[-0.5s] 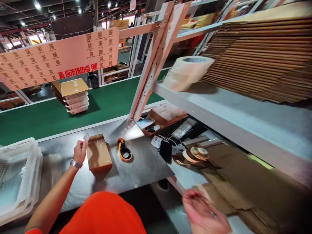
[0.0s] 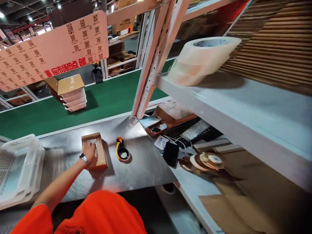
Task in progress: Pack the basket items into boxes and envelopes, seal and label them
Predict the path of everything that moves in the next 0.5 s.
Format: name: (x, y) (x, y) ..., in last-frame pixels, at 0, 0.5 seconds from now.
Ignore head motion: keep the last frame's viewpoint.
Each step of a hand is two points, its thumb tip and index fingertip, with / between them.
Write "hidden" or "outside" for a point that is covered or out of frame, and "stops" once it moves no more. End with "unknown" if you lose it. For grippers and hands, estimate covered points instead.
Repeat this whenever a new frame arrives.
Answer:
left hand: (94, 150)/(94, 147) (101, 153)/(97, 143)

